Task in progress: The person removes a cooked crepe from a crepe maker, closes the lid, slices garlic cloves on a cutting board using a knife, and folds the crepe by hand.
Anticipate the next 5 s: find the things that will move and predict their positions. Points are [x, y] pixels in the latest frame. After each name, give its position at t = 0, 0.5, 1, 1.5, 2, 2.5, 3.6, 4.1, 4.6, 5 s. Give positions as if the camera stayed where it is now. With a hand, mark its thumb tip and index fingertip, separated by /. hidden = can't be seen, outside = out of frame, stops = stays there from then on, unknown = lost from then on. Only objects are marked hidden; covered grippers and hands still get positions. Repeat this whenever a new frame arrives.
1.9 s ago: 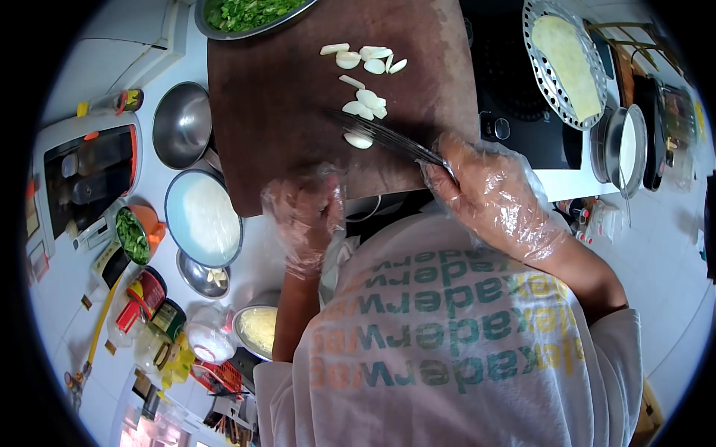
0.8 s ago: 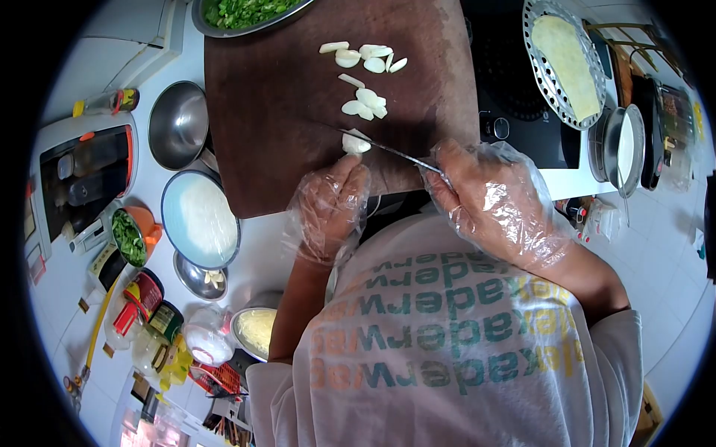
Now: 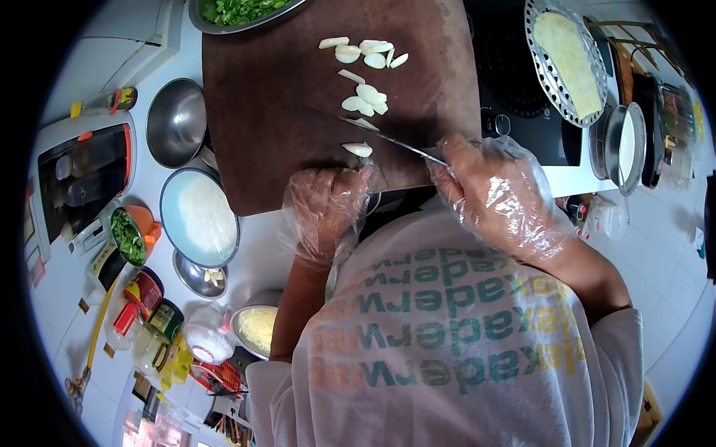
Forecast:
striped cleaver: [389, 139] [395, 138] [377, 159] [375, 164] [375, 169] [373, 151] [393, 141] [388, 138] [391, 124] [395, 113]
peeled garlic clove: [358, 149] [356, 152] [356, 145] [355, 148] [357, 149] [354, 147] [356, 134] [356, 136] [359, 123] [359, 123]
left hand: [355, 176]/[363, 164] [359, 176]/[356, 170] [352, 174]/[354, 166] [352, 179]/[353, 173] [353, 182]/[354, 178] [348, 175]/[356, 161] [354, 170]/[357, 160] [349, 157]/[348, 144] [344, 151]/[346, 137] [357, 154]/[362, 143]
right hand: [440, 172]/[452, 158] [444, 171]/[458, 162] [441, 182]/[438, 161] [442, 186]/[441, 163] [450, 179]/[446, 172] [433, 174]/[437, 163] [435, 166]/[451, 155] [435, 163]/[452, 154] [437, 158]/[448, 140] [442, 153]/[452, 135]

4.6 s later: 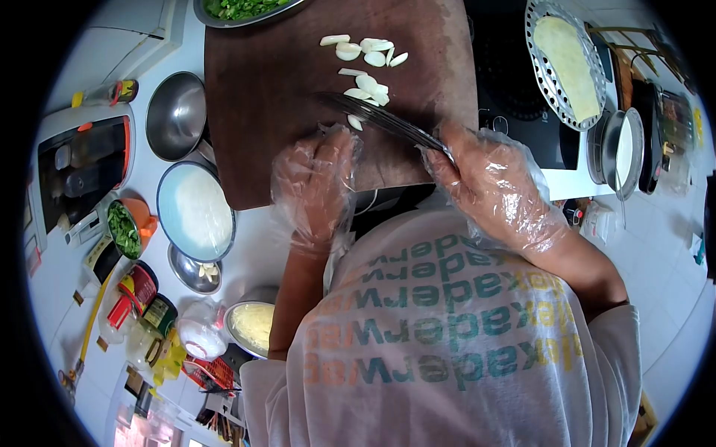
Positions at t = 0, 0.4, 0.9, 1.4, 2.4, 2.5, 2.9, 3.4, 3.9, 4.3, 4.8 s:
striped cleaver: [389, 121] [393, 109] [390, 114] [394, 115] [406, 94] [405, 102] [398, 117] [397, 116] [395, 124] [394, 127] [416, 80]
peeled garlic clove: [355, 122] [355, 122] [360, 118] [363, 118] [369, 120] stops
left hand: [342, 146]/[344, 133] [354, 150]/[360, 139] [360, 140]/[357, 132] [357, 138]/[353, 127] [365, 134]/[360, 125] [370, 135]/[364, 126] [354, 142]/[357, 132] [362, 138]/[365, 127] [356, 145]/[368, 124] [365, 147]/[365, 140] [367, 155]/[361, 131]
right hand: [434, 155]/[445, 138] [439, 150]/[449, 132] [439, 153]/[447, 137] [442, 152]/[449, 138] [451, 139]/[461, 119] [452, 145]/[463, 125] [442, 156]/[450, 136] [444, 155]/[453, 140] [443, 156]/[449, 134] [450, 150]/[448, 132] [453, 118]/[460, 117]

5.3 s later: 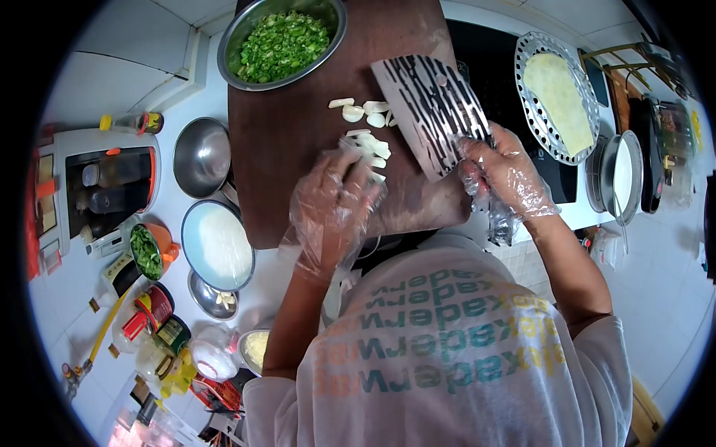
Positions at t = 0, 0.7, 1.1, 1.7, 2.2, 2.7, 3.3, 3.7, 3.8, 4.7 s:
striped cleaver: [434, 116] [418, 113] [439, 85] [403, 95] [426, 166] [441, 88] [417, 87] stops
pale yellow crepe: [557, 101] [557, 101] [557, 101] [557, 101] [557, 101] [557, 101] [557, 101] [547, 91] [546, 90] [600, 162]
garlic slices: [368, 132] [365, 114] stops
left hand: [368, 187]/[368, 163] [338, 126]/[337, 109] [338, 129]/[345, 104] [352, 200]/[344, 197] [428, 227]/[415, 160] [375, 169]/[376, 136] [429, 215]/[437, 195] [521, 246]/[540, 230] [538, 244]/[557, 228] [579, 129]/[579, 135]
right hand: [461, 142]/[457, 146] [448, 140]/[450, 140] [464, 131]/[467, 113] [442, 144]/[420, 105] [477, 187]/[423, 180] [491, 135]/[473, 102] [550, 111]/[559, 96] [573, 123]/[583, 114] [572, 120]/[579, 111] [656, 181]/[635, 144]

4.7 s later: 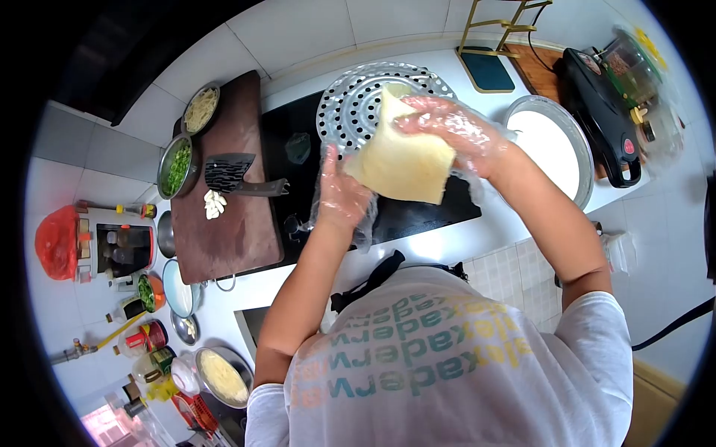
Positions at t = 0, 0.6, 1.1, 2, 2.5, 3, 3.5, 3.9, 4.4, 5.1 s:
pale yellow crepe: [403, 156] [422, 220] [398, 203] [405, 201] [390, 195] [386, 176] [406, 178] [454, 273] [383, 349] [294, 421]
left hand: [329, 145]/[369, 145] [379, 216]/[394, 200] [346, 188]/[336, 164] [390, 181]/[385, 160] [364, 189]/[361, 164] [373, 189]/[368, 165] [406, 206]/[399, 172] [447, 285]/[453, 236] [354, 428]/[354, 415] [236, 386]/[242, 364]
right hand: [398, 125]/[393, 107] [451, 194]/[437, 186] [439, 181]/[434, 180] [425, 146]/[405, 144] [436, 179]/[410, 180] [409, 209]/[402, 158] [411, 225]/[419, 151] [446, 296]/[428, 260] [417, 355]/[393, 335] [303, 335]/[285, 311]

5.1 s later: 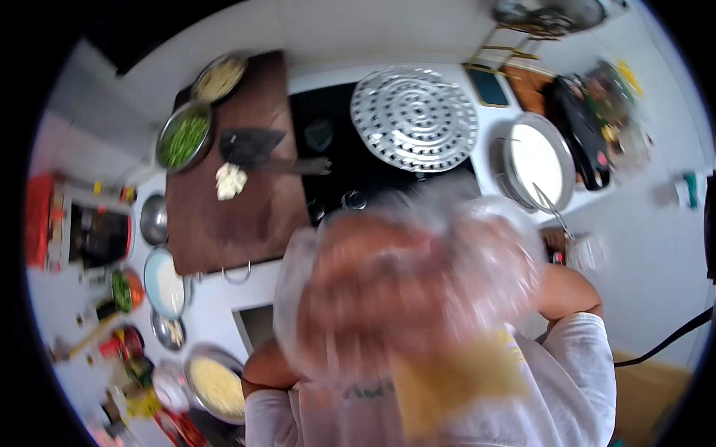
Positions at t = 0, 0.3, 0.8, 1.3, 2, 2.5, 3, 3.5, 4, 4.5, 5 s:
pale yellow crepe: [456, 380] [520, 301] [594, 323] [621, 309] [650, 284] [655, 257] [657, 211] [656, 196] [666, 215] [674, 216] [667, 200]
left hand: [424, 350]/[447, 309] [506, 329]/[531, 274] [613, 320]/[613, 305] [626, 310]/[621, 309] [649, 285]/[652, 280] [653, 257]/[655, 255] [662, 214]/[659, 208] [658, 205]/[654, 197] [657, 200]/[656, 191] [664, 207]/[667, 198] [663, 197]/[665, 189]
right hand: [430, 292]/[425, 264] [500, 322]/[506, 284] [569, 322]/[580, 292] [622, 325]/[614, 313] [656, 282]/[652, 275] [664, 235]/[660, 227] [656, 226]/[651, 217] [659, 207]/[654, 206] [661, 212]/[658, 203] [669, 210]/[669, 204] [664, 194]/[661, 188]

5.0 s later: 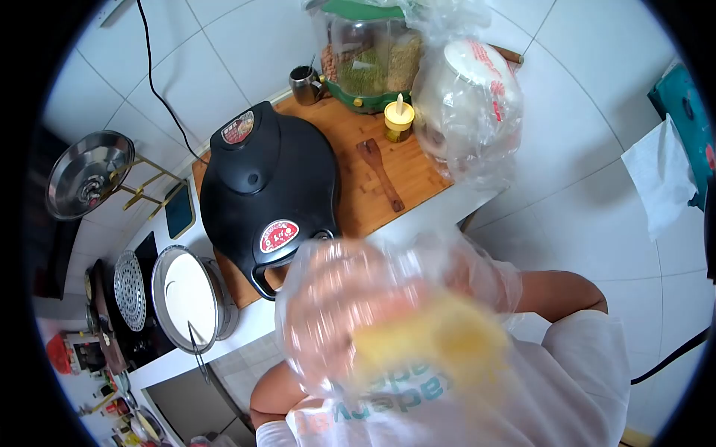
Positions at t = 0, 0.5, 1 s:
pale yellow crepe: [439, 341] [412, 426] [459, 397]
left hand: [402, 331]/[407, 294] [392, 376]/[405, 350] [399, 365]/[417, 337]
right hand: [406, 321]/[386, 293] [418, 361]/[392, 347] [425, 332]/[393, 325]

